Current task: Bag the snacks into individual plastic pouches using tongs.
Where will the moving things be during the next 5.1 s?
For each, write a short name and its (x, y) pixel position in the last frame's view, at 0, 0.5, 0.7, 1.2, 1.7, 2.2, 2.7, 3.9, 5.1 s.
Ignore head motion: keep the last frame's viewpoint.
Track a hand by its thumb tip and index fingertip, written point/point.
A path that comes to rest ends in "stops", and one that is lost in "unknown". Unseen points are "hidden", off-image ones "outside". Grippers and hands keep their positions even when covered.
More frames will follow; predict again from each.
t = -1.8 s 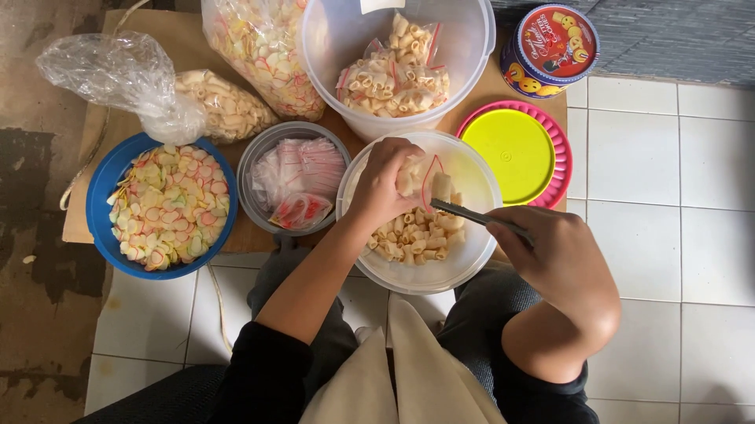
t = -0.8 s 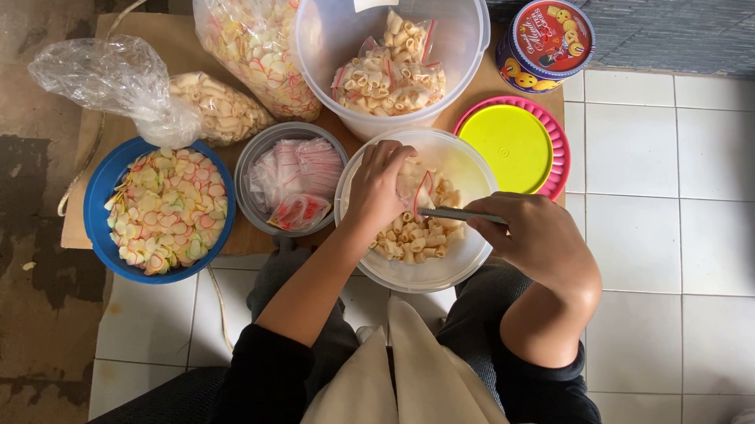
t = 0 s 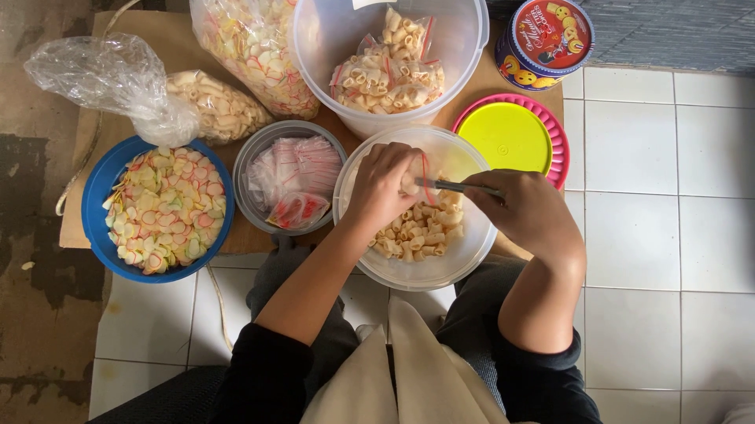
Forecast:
metal tongs: (458, 187) (450, 192) (450, 199) (451, 204) (449, 197) (442, 189) (438, 189) hidden (457, 213)
small clear pouch with red zip strip: (416, 177) (415, 180) (412, 177) (415, 179) (417, 182) (419, 182) (408, 173) (380, 167) (419, 199)
left hand: (421, 190)/(421, 156) (432, 198)/(421, 169) (428, 198)/(413, 165) (431, 196)/(414, 166) (429, 187)/(414, 167) (425, 199)/(421, 167) (422, 191)/(411, 149) (398, 168)/(372, 130) (425, 211)/(433, 170)
right hand: (472, 188)/(463, 184) (458, 198)/(457, 190) (452, 207)/(454, 197) (462, 215)/(463, 204) (453, 200)/(451, 192) (451, 199)/(447, 186) (447, 199)/(446, 185) (398, 194)/(401, 198) (474, 220)/(466, 205)

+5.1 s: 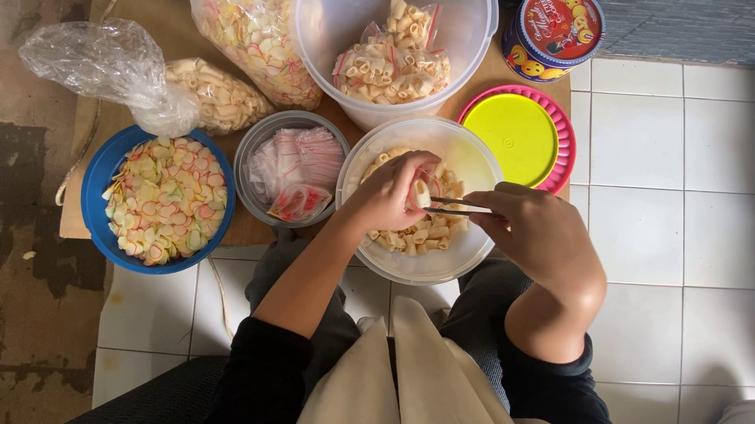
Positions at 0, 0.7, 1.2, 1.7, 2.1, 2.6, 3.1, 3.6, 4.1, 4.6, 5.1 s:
metal tongs: (460, 206) (451, 202) (444, 192) (437, 194) (474, 104) (428, 129) (463, 131) (482, 183) (472, 192) (452, 203) (465, 194)
small clear pouch with red zip strip: (421, 192) (419, 189) (417, 181) (415, 183) (398, 160) (396, 148) (407, 154) (423, 177) (419, 197) stops
left hand: (427, 204)/(435, 162) (429, 199)/(436, 159) (430, 196)/(430, 153) (424, 189)/(428, 148) (423, 172)/(375, 104) (417, 164)/(357, 90) (425, 185)/(413, 140) (432, 213)/(438, 155) (430, 180)/(432, 189) (432, 173)/(415, 205) (423, 171)/(421, 193)
right hand: (477, 214)/(469, 198) (463, 209)/(451, 193) (453, 199)/(445, 182) (443, 206)/(436, 189) (476, 137)/(470, 124) (403, 179)/(409, 147) (455, 175)/(459, 132) (491, 188)/(489, 181) (471, 192)/(469, 188) (452, 204)/(450, 198) (477, 196)/(471, 194)

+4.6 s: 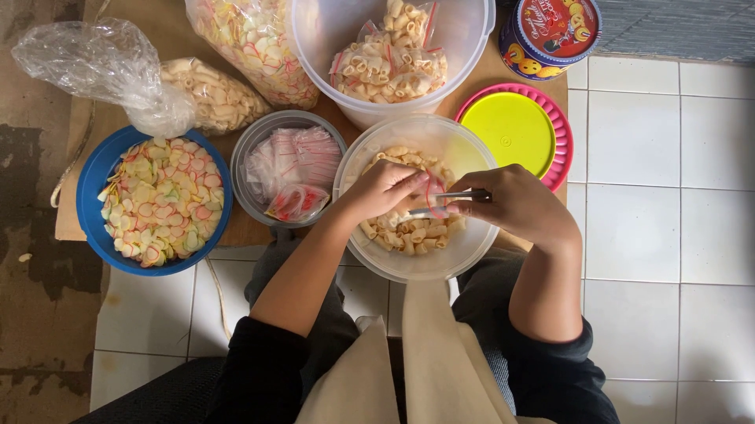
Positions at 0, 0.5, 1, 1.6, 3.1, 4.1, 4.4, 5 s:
metal tongs: (451, 204) (464, 195) (467, 190) (443, 182) (431, 164) (447, 187) (448, 190) (454, 185)
small clear pouch with red zip strip: (416, 199) (417, 197) (417, 192) (409, 182) (394, 167) (415, 180) stops
left hand: (430, 174)/(414, 206) (422, 171)/(420, 194) (416, 163)/(412, 188) (410, 157)/(412, 177) (380, 139)/(383, 163) (418, 160)/(428, 159) (413, 157)/(423, 154) (412, 160)/(423, 156)
right hand: (451, 205)/(449, 198) (476, 196)/(470, 194) (480, 194)/(481, 191) (450, 186)/(454, 188) (434, 162)/(434, 166) (467, 191)/(463, 186) (472, 198)/(468, 192) (475, 192)/(472, 181)

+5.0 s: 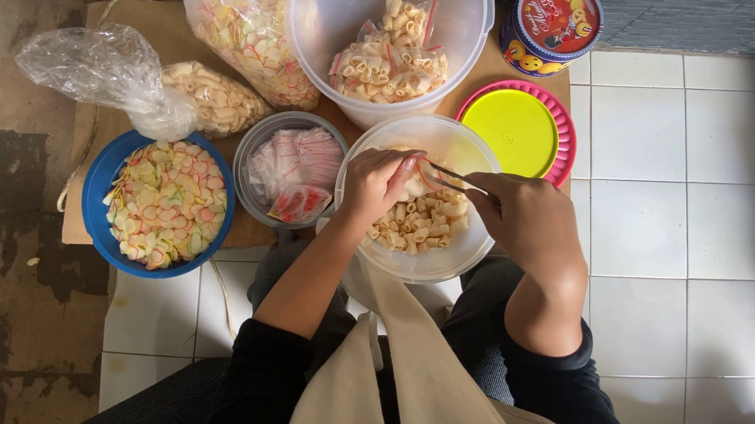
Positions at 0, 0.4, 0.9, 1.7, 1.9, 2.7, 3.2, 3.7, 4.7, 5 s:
metal tongs: (455, 181) (435, 179) (440, 179) (528, 176) (499, 186) stops
small clear pouch with red zip strip: (420, 178) (410, 168) (409, 172) (411, 172) (409, 171) (396, 164) (410, 170) stops
left hand: (412, 157)/(424, 153) (398, 145)/(405, 145) (389, 151)/(402, 160) (397, 150)/(397, 164) (395, 148)/(396, 160) (405, 141)/(404, 140) (412, 151)/(408, 142) (405, 149)/(404, 142) stops
right hand: (477, 189)/(474, 177) (447, 198)/(448, 180) (467, 187)/(457, 182) (536, 179)/(551, 181) (500, 185)/(523, 185) (405, 147)/(408, 136) (417, 139)/(420, 147) (413, 139)/(415, 144) (409, 147)/(411, 142) (407, 149)/(412, 145)

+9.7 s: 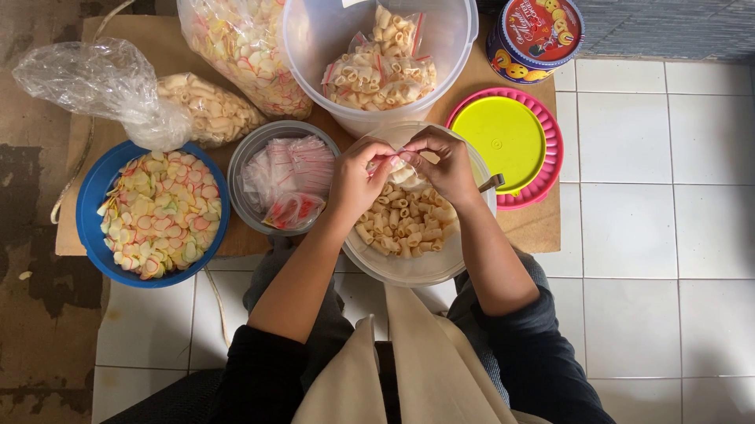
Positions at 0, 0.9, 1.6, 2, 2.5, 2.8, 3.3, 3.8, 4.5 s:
right hand: (400, 154)/(405, 151) (400, 156)/(404, 150) (417, 139)/(418, 137) (416, 140)/(417, 138) (399, 157)/(404, 147) (399, 157)/(403, 152) (399, 155)/(402, 151) (404, 152)/(407, 148) (414, 142)/(418, 142)

